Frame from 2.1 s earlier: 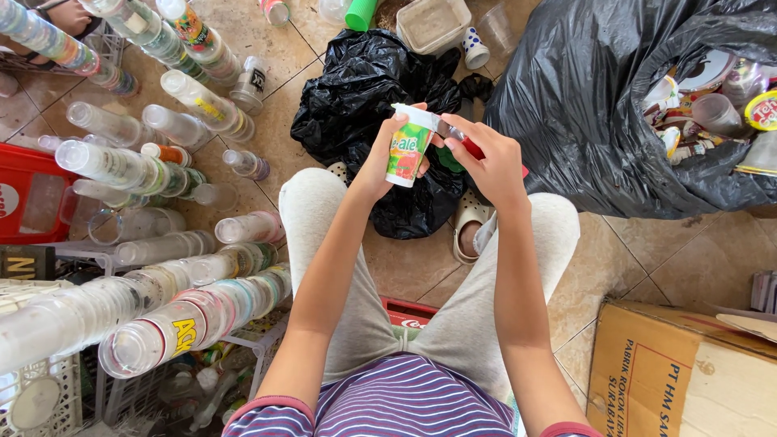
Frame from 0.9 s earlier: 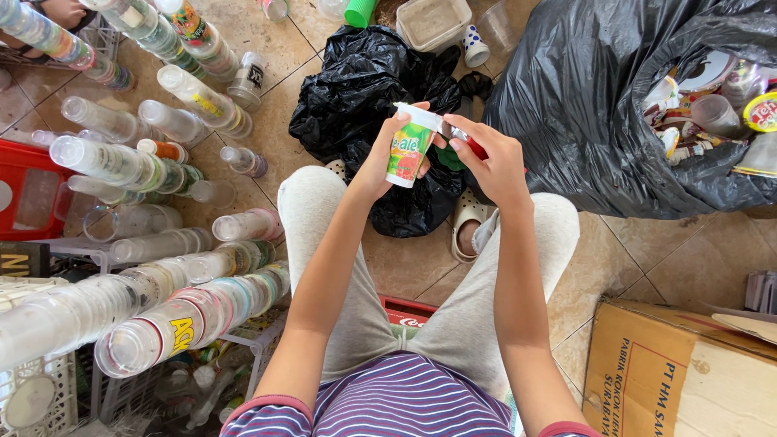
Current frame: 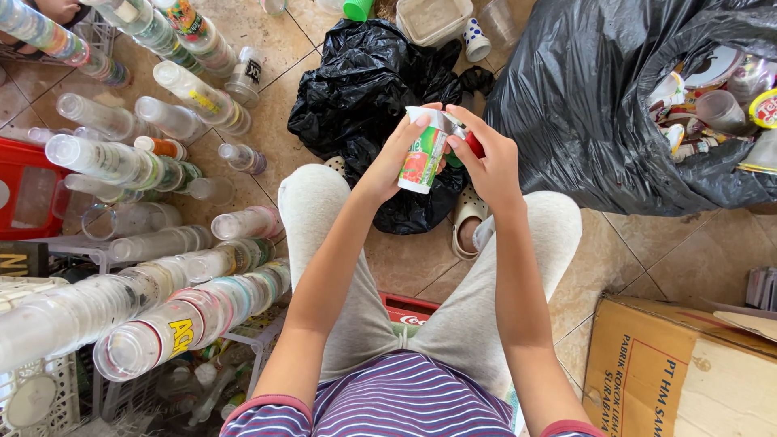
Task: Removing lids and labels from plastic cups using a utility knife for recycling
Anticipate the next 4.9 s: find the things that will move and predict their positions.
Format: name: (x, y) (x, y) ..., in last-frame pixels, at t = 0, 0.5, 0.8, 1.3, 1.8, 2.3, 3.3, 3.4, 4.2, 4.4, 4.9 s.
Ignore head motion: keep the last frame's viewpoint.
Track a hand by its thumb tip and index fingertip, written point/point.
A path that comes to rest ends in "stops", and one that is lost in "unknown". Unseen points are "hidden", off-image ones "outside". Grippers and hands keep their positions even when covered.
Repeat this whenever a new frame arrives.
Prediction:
green Ale-ale plastic cup: (424, 152) (417, 150) (410, 152) (407, 153) (405, 152) (424, 147) (415, 132) (397, 124) (401, 138) (402, 145) (410, 153)
red utility knife: (472, 143) (474, 144) (472, 145) (467, 144) (460, 146) (473, 147) (485, 149) (488, 134) (469, 116) (457, 145) (465, 152)
left hand: (425, 115)/(441, 105) (424, 118)/(429, 107) (423, 119)/(430, 109) (421, 120)/(425, 121) (417, 130)/(422, 109) (434, 137)/(421, 90) (421, 144)/(392, 87) (412, 129)/(376, 82) (394, 111)/(390, 90) (393, 115)/(396, 90) (407, 128)/(410, 96)
right hand: (451, 139)/(451, 109) (452, 137)/(447, 112) (455, 140)/(444, 117) (456, 141)/(441, 119) (448, 144)/(436, 122) (456, 143)/(454, 115) (461, 154)/(482, 103) (462, 128)/(481, 96) (467, 108)/(458, 90) (437, 140)/(436, 105) (439, 143)/(435, 114)

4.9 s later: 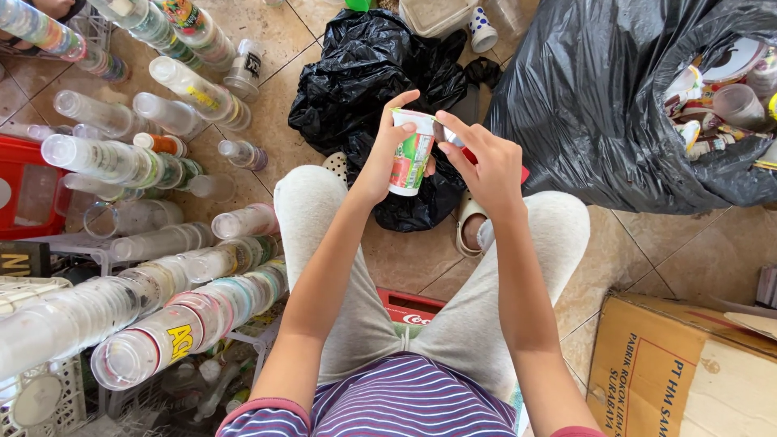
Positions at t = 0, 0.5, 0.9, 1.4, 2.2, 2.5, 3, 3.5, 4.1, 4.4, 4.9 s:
green Ale-ale plastic cup: (412, 153) (412, 151) (402, 148) (415, 135) (415, 136) (414, 135) (408, 134) (395, 114) (396, 140) (392, 132) (399, 133)
red utility knife: (469, 153) (470, 153) (501, 139) (477, 160) (471, 154) (475, 152) (487, 145) (471, 161) (459, 157) (443, 158) (456, 149)
left hand: (409, 127)/(412, 93) (412, 130)/(409, 88) (402, 140)/(396, 83) (433, 159)/(406, 95) (429, 158)/(412, 90) (428, 156)/(409, 92) (429, 151)/(409, 108) (412, 141)/(382, 85) (404, 142)/(403, 111) (400, 128)/(397, 99) (409, 147)/(407, 107)
right hand: (442, 143)/(438, 114) (443, 142)/(441, 114) (482, 127)/(488, 101) (446, 152)/(455, 135) (455, 154)/(456, 139) (450, 146)/(452, 140) (466, 136)/(468, 108) (464, 152)/(467, 130) (451, 161)/(446, 140) (439, 172)/(427, 151) (443, 155)/(436, 135)

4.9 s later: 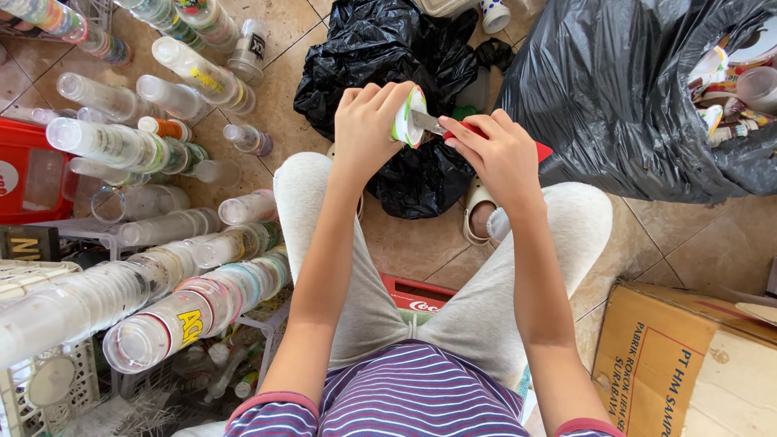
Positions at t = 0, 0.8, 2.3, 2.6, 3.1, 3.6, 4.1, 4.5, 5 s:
green Ale-ale plastic cup: (406, 117) (399, 120) (427, 121) (422, 114) (401, 103) (406, 103) (417, 126) (419, 127) (420, 135)
red utility knife: (465, 134) (454, 150) (474, 119) (478, 124) (512, 109) (475, 115) (468, 141) (471, 146) (477, 140)
left hand: (415, 131)/(414, 89) (416, 141)/(404, 95) (429, 126)/(435, 90) (433, 143)/(425, 86) (423, 128)/(400, 74) (426, 112)/(410, 75) (417, 115)/(427, 98) (418, 117)/(432, 102) (418, 118)/(440, 101)
right hand: (451, 140)/(444, 119) (451, 153)/(444, 140) (445, 118)/(453, 125) (452, 121)/(451, 122) (478, 101)/(485, 96) (477, 115)/(472, 79) (455, 149)/(458, 102) (457, 148)/(454, 107) (462, 139)/(457, 103)

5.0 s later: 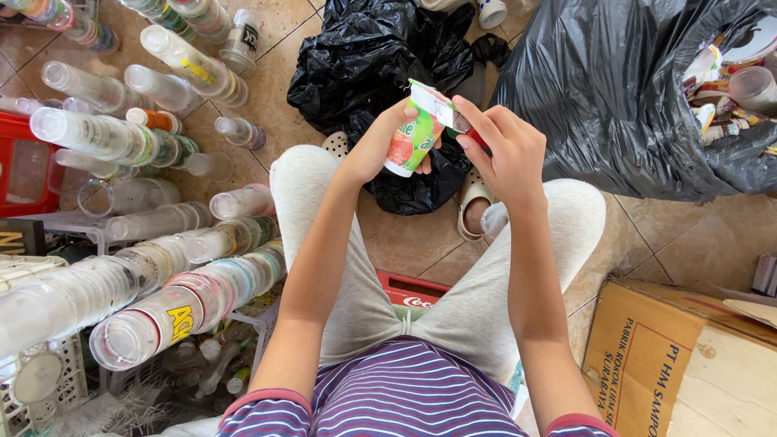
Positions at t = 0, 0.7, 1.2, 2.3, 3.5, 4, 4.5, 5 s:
green Ale-ale plastic cup: (416, 130) (417, 118) (433, 88) (407, 71) (401, 83) (400, 82) (399, 86) (413, 110)
red utility knife: (475, 136) (481, 121) (492, 114) (465, 121) (466, 120) (467, 111) (467, 120) (473, 123)
left hand: (414, 113)/(437, 96) (406, 95)/(426, 88) (401, 97)/(429, 97) (439, 116)/(402, 60) (436, 117)/(402, 70) (434, 116)/(408, 71) (436, 114)/(406, 55) (442, 122)/(409, 82)
right hand: (459, 134)/(455, 98) (447, 136)/(467, 95) (467, 103)/(469, 107) (456, 118)/(459, 83) (450, 121)/(455, 81) (459, 116)/(456, 83) (451, 122)/(460, 82) (461, 117)/(461, 84)

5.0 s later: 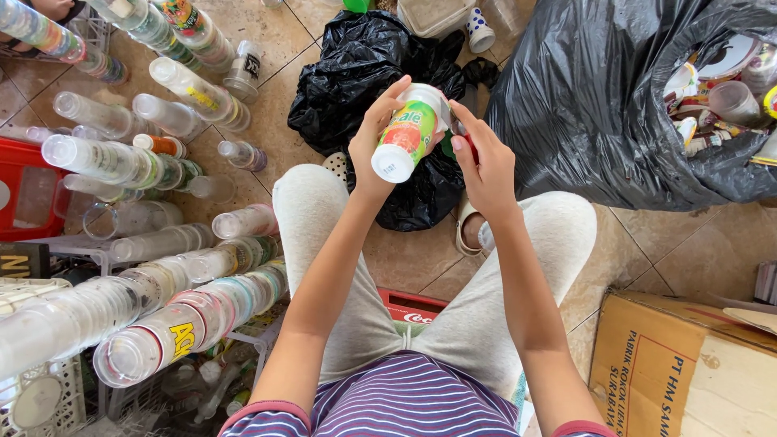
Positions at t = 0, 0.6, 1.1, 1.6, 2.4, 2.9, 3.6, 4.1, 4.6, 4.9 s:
green Ale-ale plastic cup: (409, 132) (410, 133) (407, 123) (397, 116) (367, 94) (383, 98) (396, 101) (403, 116) stops
red utility knife: (466, 143) (457, 131) (457, 132) (456, 135) (475, 137) (459, 122) (464, 127) (451, 153) stops
left hand: (437, 142)/(404, 107) (438, 142)/(403, 107) (438, 142)/(401, 101) (426, 146)/(400, 97) (400, 121)/(369, 93) (412, 128)/(379, 95) (424, 126)/(396, 94) (441, 141)/(399, 96) (443, 143)/(396, 104) (438, 136)/(393, 102)
right hand: (455, 138)/(454, 107) (460, 138)/(453, 110) (462, 136)/(449, 110) (456, 140)/(449, 114) (462, 108)/(450, 101) (452, 122)/(449, 115) (479, 97)/(451, 86) (456, 133)/(448, 117) stops

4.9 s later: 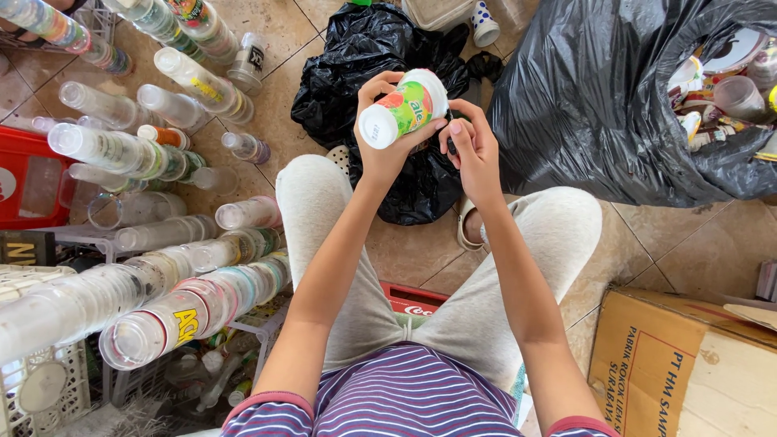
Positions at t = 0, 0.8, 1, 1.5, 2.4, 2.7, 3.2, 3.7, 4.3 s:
green Ale-ale plastic cup: (403, 108) (424, 128) (424, 129) (444, 163) (441, 143) (435, 146) (416, 59) (413, 73) (408, 72)
red utility knife: (453, 138) (465, 134) (467, 136) (511, 129) (515, 136) (519, 126) (519, 98) (472, 124) (439, 122)
left hand: (441, 124)/(396, 89) (436, 142)/(426, 97) (436, 143)/(425, 98) (438, 156)/(454, 136) (451, 170)/(441, 112) (448, 172)/(437, 113) (426, 90)/(406, 32) (430, 78)/(408, 25) (421, 53)/(417, 37)
right hand: (455, 123)/(447, 105) (463, 125)/(459, 101) (468, 123)/(461, 96) (469, 115)/(475, 105) (472, 129)/(515, 117) (483, 117)/(522, 109) (476, 99)/(518, 73) (471, 103)/(462, 96) (435, 131)/(436, 108)

